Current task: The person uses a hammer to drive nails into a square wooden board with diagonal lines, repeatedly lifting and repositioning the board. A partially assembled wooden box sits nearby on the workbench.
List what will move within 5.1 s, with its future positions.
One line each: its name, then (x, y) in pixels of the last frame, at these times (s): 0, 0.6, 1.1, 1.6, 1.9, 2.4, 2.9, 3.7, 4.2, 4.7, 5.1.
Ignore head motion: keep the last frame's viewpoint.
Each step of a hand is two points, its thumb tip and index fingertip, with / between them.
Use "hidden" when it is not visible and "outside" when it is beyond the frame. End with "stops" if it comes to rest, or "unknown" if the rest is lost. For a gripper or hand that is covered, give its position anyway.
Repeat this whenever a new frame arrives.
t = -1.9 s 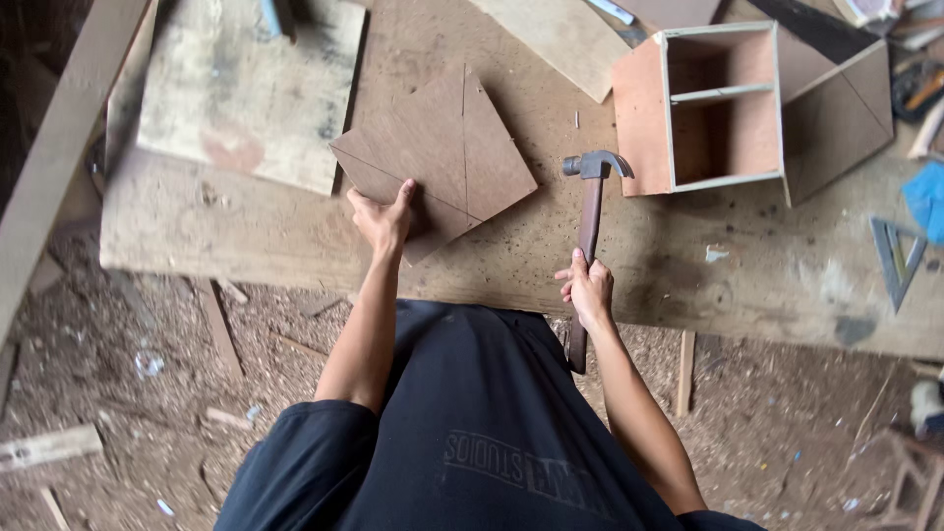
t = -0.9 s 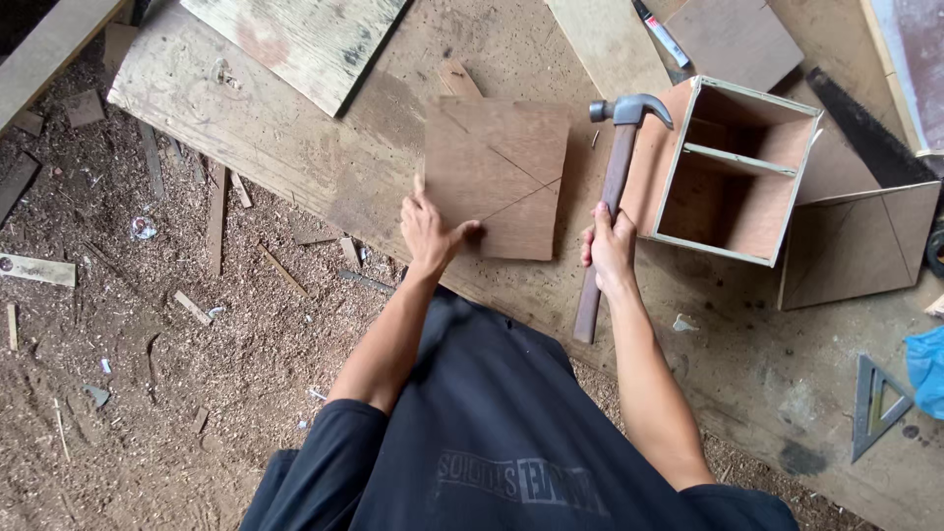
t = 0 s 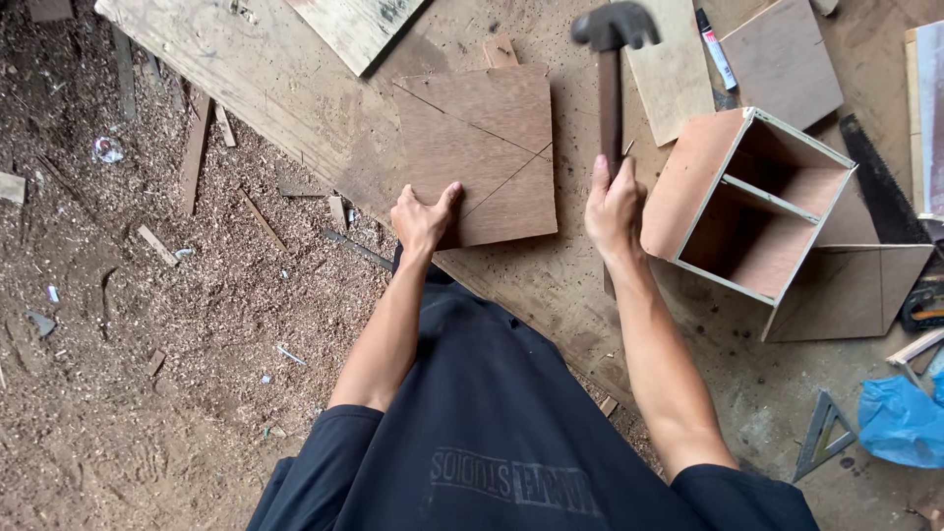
claw hammer with wooden handle: (611, 125) (602, 117) (582, 142) (569, 143) (549, 151) (630, 136) (576, 158) (601, 145) (593, 138) (586, 173) (548, 184)
square plywood board with diagonal lines: (478, 156) (478, 155) (479, 160) (490, 167) (505, 168) (528, 161) (523, 160) (537, 160) (538, 163) (542, 171) (566, 180)
left hand: (458, 185)/(421, 193) (458, 184)/(424, 193) (458, 189)/(427, 196) (466, 193)/(439, 195) (470, 184)/(450, 192) (487, 172)/(461, 185) (485, 170)/(463, 179) (500, 137)/(470, 155) (501, 143)/(472, 162) (499, 159)/(470, 174) (518, 177)/(492, 195)
right hand: (602, 159)/(602, 170) (591, 148)/(598, 154) (578, 160)/(581, 171) (563, 174)/(571, 188) (545, 180)/(550, 194) (608, 173)/(603, 189) (567, 171)/(573, 184) (587, 169)/(584, 190) (572, 159)/(564, 178) (580, 177)/(567, 195) (549, 188)/(535, 206)

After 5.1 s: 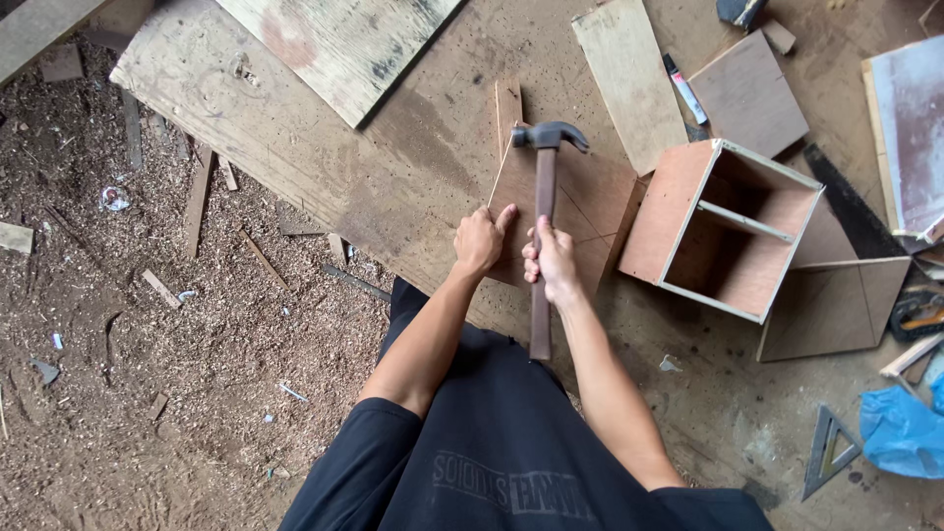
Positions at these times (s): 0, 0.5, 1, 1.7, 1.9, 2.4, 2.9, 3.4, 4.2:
claw hammer with wooden handle: (544, 215) (556, 219) (565, 209) (605, 207) (625, 219) (652, 236) (630, 244) (638, 247) (623, 258)
square plywood board with diagonal lines: (561, 211) (549, 209) (546, 207) (545, 223) (543, 207) (479, 160) (474, 157) (471, 134) (469, 228)
left hand: (515, 210)/(491, 227) (507, 202)/(485, 222) (505, 204)/(484, 228) (504, 211)/(478, 231) (504, 215)/(477, 212) (474, 219)/(482, 214) (467, 229)/(478, 214) (421, 160)/(419, 164) (432, 160)/(382, 138)
right hand: (545, 219)/(533, 237) (553, 226)/(541, 245) (563, 217)/(549, 237) (597, 223)/(598, 244) (617, 235)/(607, 254) (643, 247)/(627, 265) (621, 255)/(609, 271) (631, 259)/(620, 274) (614, 272)/(615, 282)

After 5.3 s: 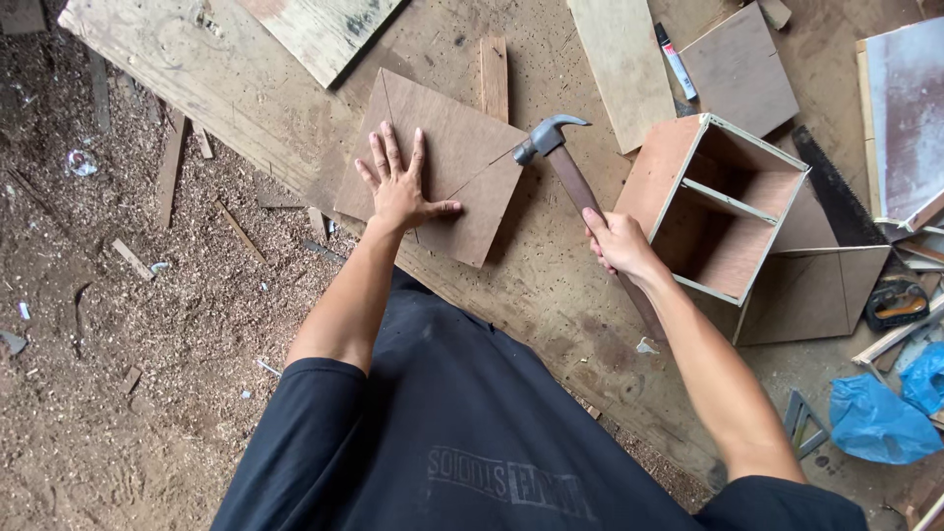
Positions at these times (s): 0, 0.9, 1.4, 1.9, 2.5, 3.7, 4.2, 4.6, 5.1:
claw hammer with wooden handle: (587, 209) (563, 224) (559, 224) (559, 263) (578, 257) (580, 273) (579, 277) (572, 280) (553, 279)
square plywood board with diagonal lines: (434, 167) (431, 170) (424, 168) (429, 161) (429, 148) (459, 130) (442, 83) (463, 39) (436, 117)
left hand: (461, 212)/(415, 131) (459, 210)/(415, 129) (459, 215)/(416, 132) (457, 209)/(416, 123) (425, 150)/(351, 77) (370, 76)/(377, 87) (333, 37)/(335, 41) outside (425, 93)/(416, 99)
right hand: (585, 211)/(591, 238) (561, 239)/(563, 243) (558, 238)/(572, 242) (554, 271)/(570, 260) (573, 262)/(574, 286) (573, 274)/(564, 293) (564, 279)/(563, 297) (559, 287)/(556, 306) (547, 283)/(549, 299)

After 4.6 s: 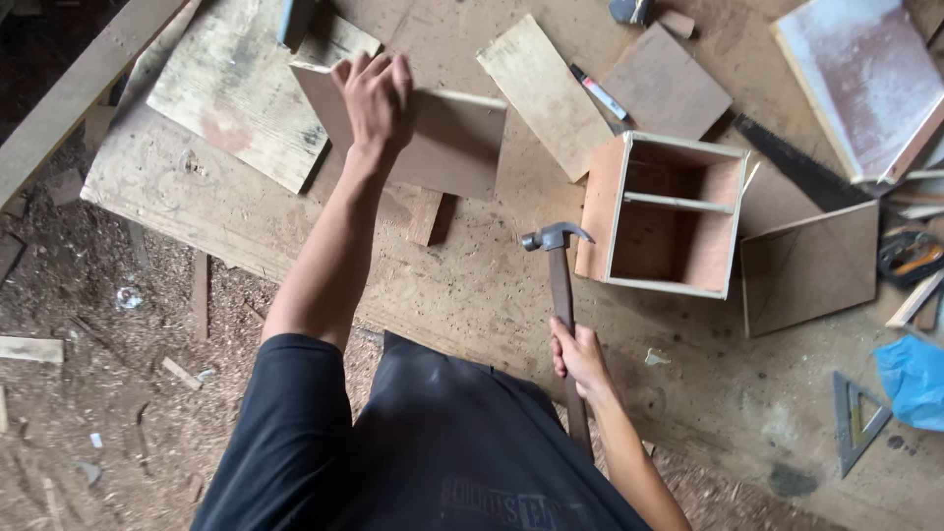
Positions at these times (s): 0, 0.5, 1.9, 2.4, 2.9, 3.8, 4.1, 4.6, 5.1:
claw hammer with wooden handle: (563, 313) (548, 316) (547, 307) (540, 312) (548, 294) (535, 172) (536, 164) (541, 166) (537, 218)
square plywood board with diagonal lines: (407, 133) (394, 198) (391, 200) (385, 204) (382, 203) (402, 170) stops
left hand: (403, 62)/(403, 81) (379, 182)/(377, 187) (383, 191)/(369, 191) (376, 194)/(367, 191) (364, 203)/(357, 198) (419, 205)/(369, 168) (419, 207)/(373, 170) (422, 206)/(377, 165) (418, 202)/(376, 163)
right hand: (553, 322)/(555, 341) (541, 320)/(549, 336) (542, 313)/(543, 331) (537, 305)/(540, 329) (543, 286)/(544, 313) (529, 181)/(537, 204) (532, 179)/(542, 195) (537, 180)/(548, 192) (536, 222)/(547, 233)

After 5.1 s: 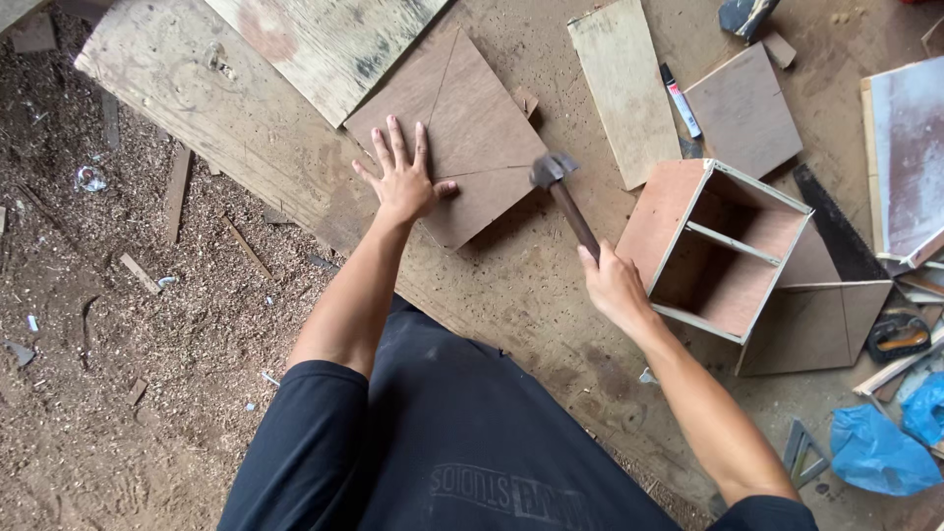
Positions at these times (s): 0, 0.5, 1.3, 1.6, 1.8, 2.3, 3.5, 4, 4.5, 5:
claw hammer with wooden handle: (586, 239) (576, 245) (579, 302) (584, 317) (584, 313) (584, 314) (571, 264) (553, 275) (554, 295) (565, 218)
square plywood board with diagonal lines: (450, 137) (449, 136) (455, 131) (459, 126) (474, 162) (445, 261) (437, 226) (432, 224) (429, 231) (435, 241)
left hand: (455, 182)/(416, 123) (440, 181)/(421, 119) (491, 187)/(504, 159) (446, 93)/(449, 98) (441, 107)/(430, 116) (467, 199)/(467, 197) (496, 246)/(495, 206) (490, 250)/(490, 209) (401, 213)/(365, 206) (407, 219)/(377, 221)
right hand: (585, 245)/(590, 256) (576, 254)/(579, 268) (576, 300)/(566, 316) (581, 311)/(572, 327) (582, 308)/(573, 324) (584, 306)/(574, 323) (559, 279)/(556, 285) (546, 281)/(549, 291) (538, 313)/(537, 285) (548, 204)/(569, 213)

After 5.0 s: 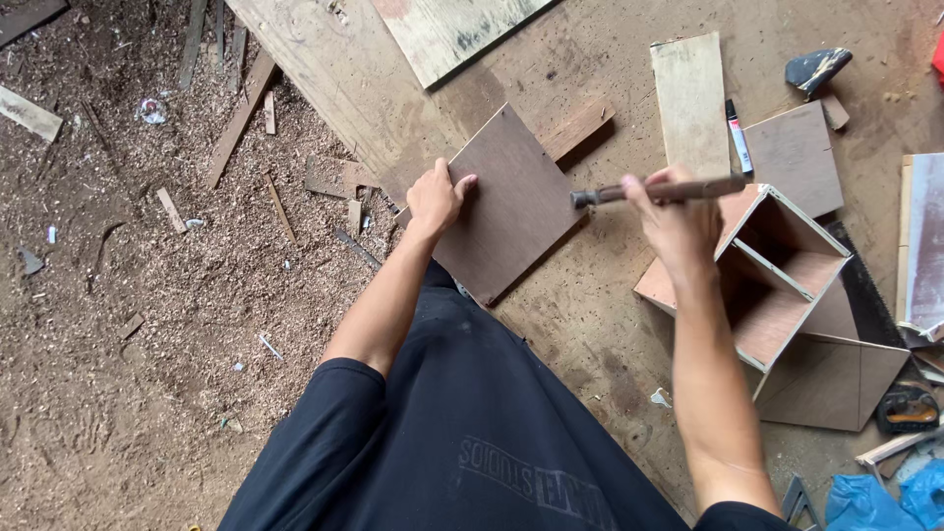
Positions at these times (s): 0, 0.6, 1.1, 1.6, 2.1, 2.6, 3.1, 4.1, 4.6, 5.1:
claw hammer with wooden handle: (649, 192) (592, 112) (670, 89) (626, 55) (592, 73) (579, 59) (596, 67) (648, 138) (692, 145) (613, 138)
square plywood board with diagonal lines: (494, 205) (499, 196) (498, 191) (500, 209) (502, 217) (506, 218) (516, 188) (514, 203) (522, 192) (498, 204)
left hand: (474, 177)/(443, 174) (476, 176)/(444, 175) (471, 176)/(440, 176) (468, 191)/(437, 186) (468, 201)/(436, 197) (471, 202)/(438, 198) (476, 167)/(449, 142) (532, 120)/(547, 108) (529, 107)/(545, 90) (478, 194)/(445, 158)
right hand: (637, 175)/(652, 189) (593, 37)/(598, 62) (699, 48)/(699, 85) outside/(640, 18) (587, 8)/(595, 26) outside/(574, 8) (590, 36)/(593, 49) (646, 193)/(656, 202) (730, 185)/(724, 203) (659, 77)/(659, 117)

